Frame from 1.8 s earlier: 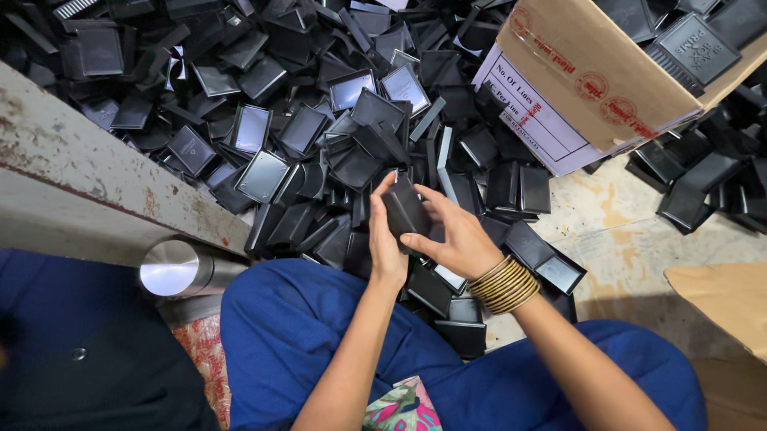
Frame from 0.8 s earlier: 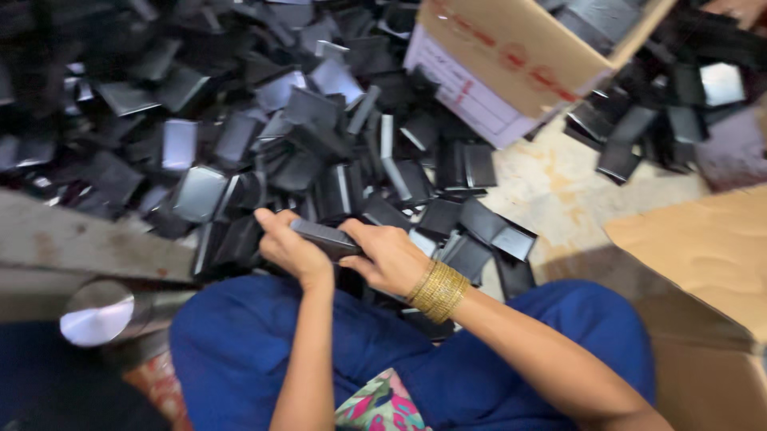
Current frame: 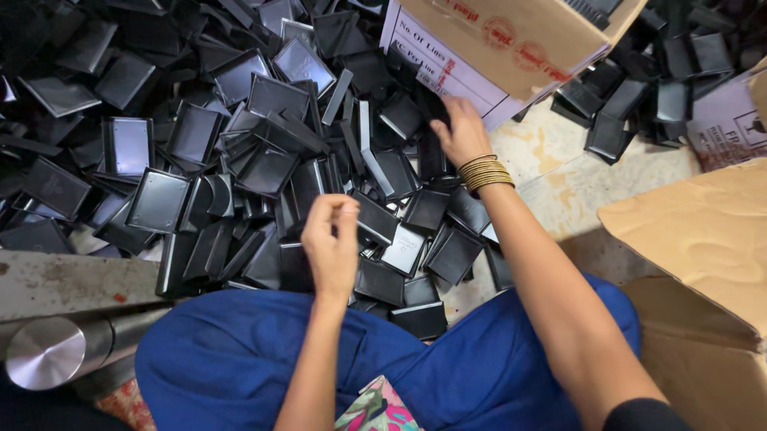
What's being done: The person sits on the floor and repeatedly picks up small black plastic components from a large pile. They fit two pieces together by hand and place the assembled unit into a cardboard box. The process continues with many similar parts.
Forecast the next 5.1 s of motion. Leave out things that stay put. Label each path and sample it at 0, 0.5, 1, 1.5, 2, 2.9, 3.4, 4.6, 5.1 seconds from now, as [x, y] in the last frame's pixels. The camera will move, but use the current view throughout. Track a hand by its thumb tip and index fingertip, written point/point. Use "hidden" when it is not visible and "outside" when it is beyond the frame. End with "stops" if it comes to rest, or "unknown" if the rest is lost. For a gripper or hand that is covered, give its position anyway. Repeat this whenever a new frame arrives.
black plastic case half: [434, 153] [335, 154] [319, 223] [320, 225] [316, 229] [435, 62] hidden hidden hidden
black plastic case half: hidden [376, 220] [368, 202] [331, 216] [329, 223] [439, 57] hidden hidden hidden
black plastic case half: hidden hidden hidden hidden hidden hidden [435, 151] [351, 254] [331, 235]
black plastic case half: hidden hidden hidden hidden hidden hidden hidden [350, 199] [377, 165]
left hand: [343, 203]/[346, 206] [316, 196]/[297, 174] [254, 199]/[287, 170] [265, 204]/[289, 174] [260, 206]/[278, 176] [227, 224]/[265, 189] [321, 202]/[330, 205] [291, 198]/[335, 190] [263, 205]/[298, 197]
right hand: [436, 126]/[443, 102] [366, 199]/[360, 172] [366, 234]/[378, 198] [338, 258]/[330, 199] [333, 271]/[323, 209] [440, 135]/[439, 108] [436, 169]/[442, 146] [360, 236]/[354, 193] [405, 153]/[365, 157]

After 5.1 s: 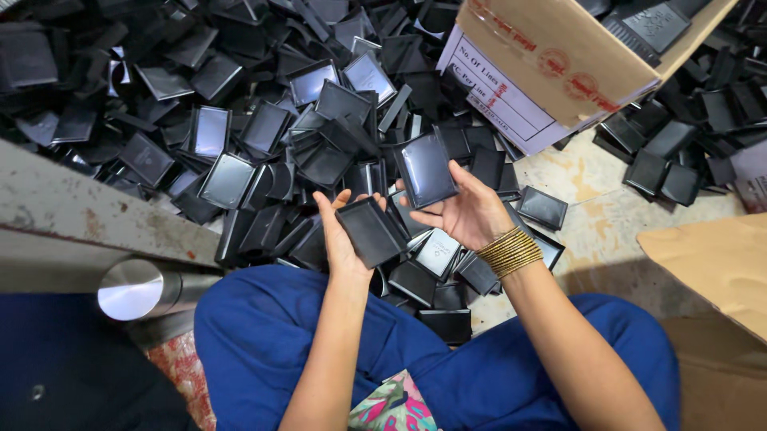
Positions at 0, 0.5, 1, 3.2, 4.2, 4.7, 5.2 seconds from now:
black plastic case half: [425, 170] [378, 218] [375, 223] hidden hidden hidden hidden
left hand: [315, 196]/[346, 193] [316, 192]/[329, 181] [324, 193]/[329, 181] [337, 108]/[337, 92] [307, 72]/[289, 32] [396, 210]/[401, 148] [306, 208]/[306, 200]
right hand: [453, 161]/[415, 162] [379, 247]/[380, 194] [372, 256]/[374, 204] [451, 304]/[431, 264] [449, 320]/[429, 274] [446, 297]/[442, 268] [449, 241]/[466, 249]

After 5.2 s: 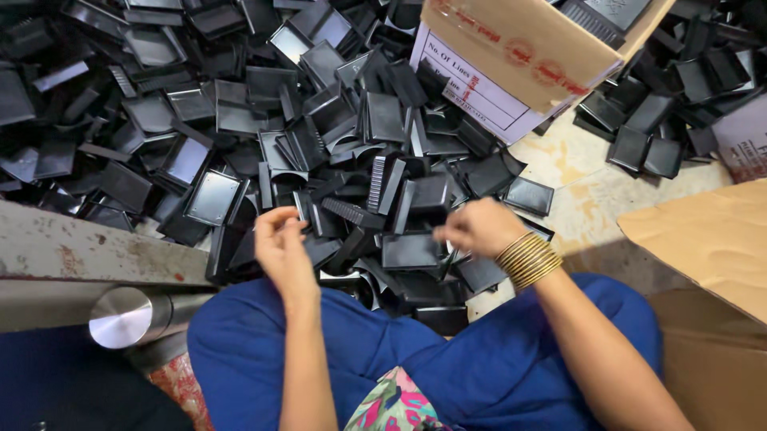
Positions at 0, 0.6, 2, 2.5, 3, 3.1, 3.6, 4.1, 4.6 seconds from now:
black plastic case: hidden hidden hidden hidden hidden [350, 246] [378, 236] [367, 241] [362, 255]
left hand: [291, 219]/[290, 210] [329, 217]/[329, 211] unknown
right hand: [437, 237]/[455, 243] [402, 208]/[383, 182] unknown

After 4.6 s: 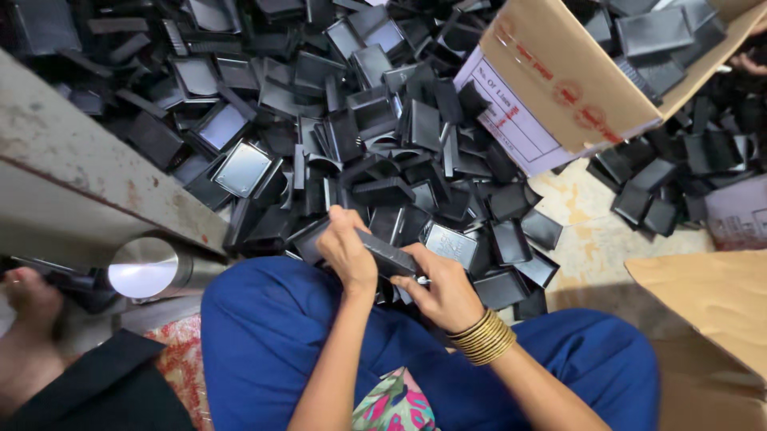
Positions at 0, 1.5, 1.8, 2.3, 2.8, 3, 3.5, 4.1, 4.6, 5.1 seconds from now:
black plastic case half: hidden [344, 221] [337, 220] [384, 242] [373, 237] [381, 241] [380, 240] [383, 241] [358, 257] [546, 71]
black plastic case lid: hidden [413, 217] [382, 233] [398, 240] [402, 225] [395, 236] [390, 239] [389, 238] [361, 255] [549, 69]
left hand: [338, 210]/[365, 234] [303, 212]/[316, 188] [292, 205]/[295, 177] [359, 208]/[388, 198] [355, 210]/[372, 189] [360, 213]/[376, 190] [356, 217]/[369, 190] [345, 219]/[360, 189] [297, 214]/[331, 248] [283, 214]/[316, 193]
right hand: [397, 281]/[401, 256] [399, 232]/[410, 196] [385, 242]/[393, 220] [413, 225]/[420, 205] [397, 250]/[413, 200] [390, 261]/[403, 203] [388, 270]/[398, 206] [386, 270]/[395, 202] [380, 285]/[379, 254] [518, 145]/[522, 141]

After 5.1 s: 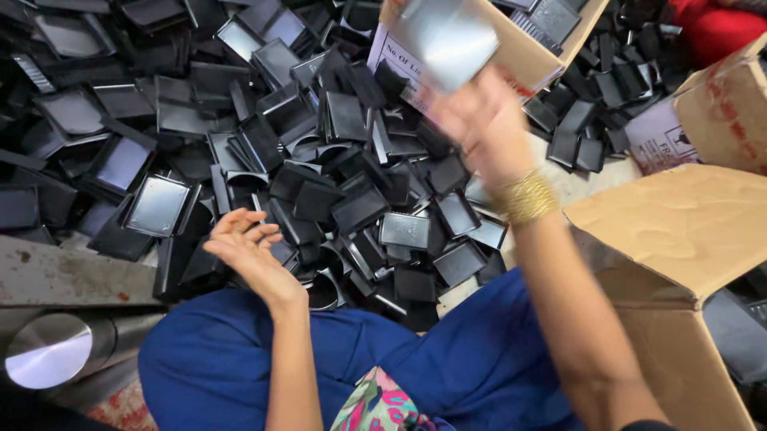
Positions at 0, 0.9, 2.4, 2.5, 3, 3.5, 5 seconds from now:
black plastic case: hidden [402, 177] [337, 217] [336, 217] [428, 98] hidden hidden
left hand: [212, 246]/[247, 213] [403, 245]/[400, 222] [300, 213]/[316, 182] [298, 212]/[314, 194] [372, 238]/[378, 248] [435, 322]/[433, 303] [321, 211]/[322, 202]
right hand: [436, 120]/[441, 115] [420, 178]/[420, 161] [345, 248]/[346, 191] [349, 240]/[350, 194] [426, 163]/[426, 139] [447, 198]/[444, 183] [457, 171]/[456, 159]

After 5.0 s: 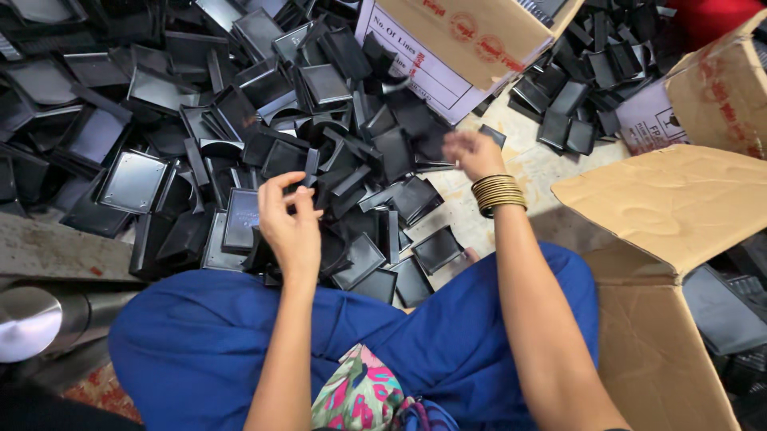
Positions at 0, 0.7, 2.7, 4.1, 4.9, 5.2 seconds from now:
black plastic case: hidden [395, 182] [444, 22] hidden hidden hidden
black plastic case half: hidden hidden hidden [264, 205] [309, 208] [306, 219]
black plastic case lid: hidden hidden hidden [304, 119] [320, 198] [318, 211]
left hand: [305, 188]/[306, 179] [347, 198]/[320, 173] [216, 210]/[245, 186] [198, 195]/[236, 157] [265, 198]/[295, 168] [264, 200]/[278, 169]
right hand: [447, 152]/[446, 140] [417, 170]/[419, 159] [449, 81]/[430, 69] [339, 134]/[332, 117] [327, 236]/[347, 211] [319, 248]/[325, 186]

